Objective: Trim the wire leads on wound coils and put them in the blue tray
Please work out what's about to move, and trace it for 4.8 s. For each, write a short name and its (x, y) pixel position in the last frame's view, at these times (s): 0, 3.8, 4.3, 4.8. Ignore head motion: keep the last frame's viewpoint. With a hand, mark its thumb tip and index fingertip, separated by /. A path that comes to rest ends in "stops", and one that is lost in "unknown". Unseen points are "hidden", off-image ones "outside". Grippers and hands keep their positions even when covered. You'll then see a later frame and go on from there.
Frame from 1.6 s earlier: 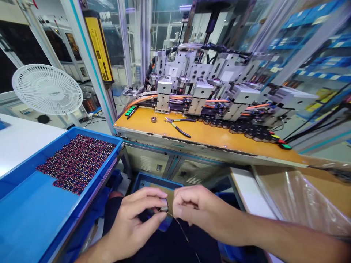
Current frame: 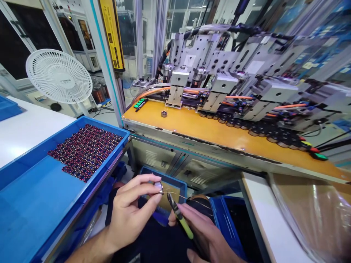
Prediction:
copper-wound ring coil: (159, 188) (40, 182) (58, 172) (58, 169)
green and black wire cutters: (181, 218) hidden (188, 120) (188, 120)
left hand: (157, 195)/(164, 193) (54, 172)/(54, 175) (62, 167)/(59, 165) (66, 166)/(63, 164)

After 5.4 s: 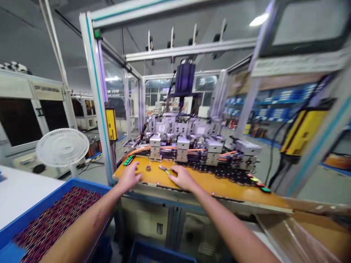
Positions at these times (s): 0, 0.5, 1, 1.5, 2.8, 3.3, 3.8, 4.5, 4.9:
copper-wound ring coil: (148, 168) (145, 173) (145, 235) (149, 248) (160, 262) outside outside outside outside
left hand: (140, 171)/(138, 164) (150, 173)/(142, 164) (142, 245)/(138, 221) (151, 259)/(141, 224) outside/(161, 251) outside outside outside outside
right hand: (168, 175)/(170, 172) (166, 172)/(169, 171) (173, 233)/(163, 218) outside outside outside outside (166, 260)/outside outside

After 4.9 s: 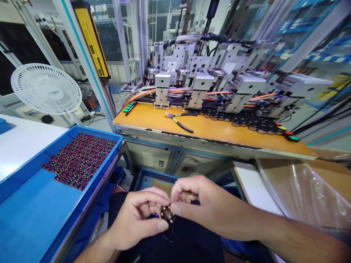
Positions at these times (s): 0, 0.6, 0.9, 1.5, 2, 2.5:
copper-wound ring coil: (167, 213) (165, 214) (164, 215) (160, 219) (164, 222) (170, 208)
left hand: (168, 230)/(171, 207) (165, 231)/(170, 204) (166, 235)/(168, 205) (158, 244)/(165, 214) (163, 244)/(169, 213) (173, 231)/(171, 194)
right hand: (169, 211)/(176, 212) (172, 207)/(178, 218) (173, 208)/(180, 223) (187, 213)/(183, 211) (177, 224)/(173, 227) (181, 207)/(177, 214)

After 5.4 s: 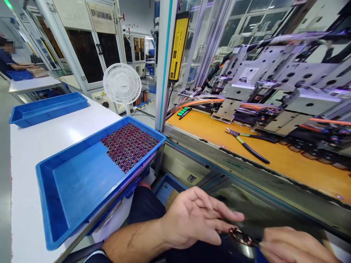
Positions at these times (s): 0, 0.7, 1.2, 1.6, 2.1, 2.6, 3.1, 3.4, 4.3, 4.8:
copper-wound ring coil: (242, 242) (245, 255) (258, 257) (257, 248) (261, 240) (249, 228) (259, 224) (247, 225) (241, 222) (244, 232)
left hand: (228, 255)/(216, 215) (221, 222)/(250, 252) (255, 252)/(263, 257) (255, 255)/(241, 238) (258, 257)/(241, 225) (241, 236)/(247, 227) (236, 228)/(233, 201) (256, 244)/(257, 217) (239, 228)/(251, 226) (239, 241)/(259, 243)

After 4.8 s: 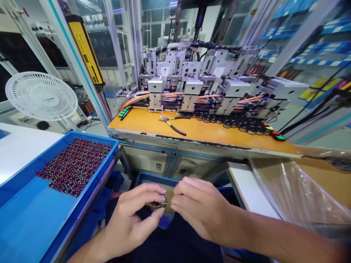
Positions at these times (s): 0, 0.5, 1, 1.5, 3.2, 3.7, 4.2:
green and black wire cutters: (173, 123) (173, 123) (176, 134) (176, 215) hidden hidden (171, 216)
copper-wound ring coil: (161, 202) (148, 189) (133, 185) (143, 184) (147, 192) (145, 193) (145, 194)
left hand: (161, 210)/(167, 205) (146, 196)/(151, 196) (134, 191)/(136, 190) (143, 191)/(147, 189) (143, 201)/(134, 196) stops
right hand: (176, 204)/(177, 213) (168, 129)/(170, 124) (180, 142)/(175, 132) (182, 232)/(167, 201) unknown

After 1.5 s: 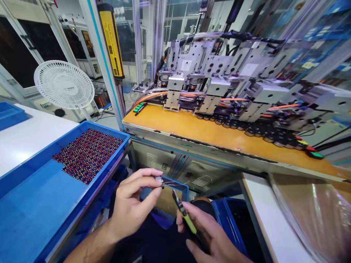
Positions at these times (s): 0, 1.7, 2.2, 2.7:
copper-wound ring coil: (159, 182) (162, 190) (161, 192) (160, 193)
left hand: (158, 189)/(164, 188) (156, 199)/(151, 193) stops

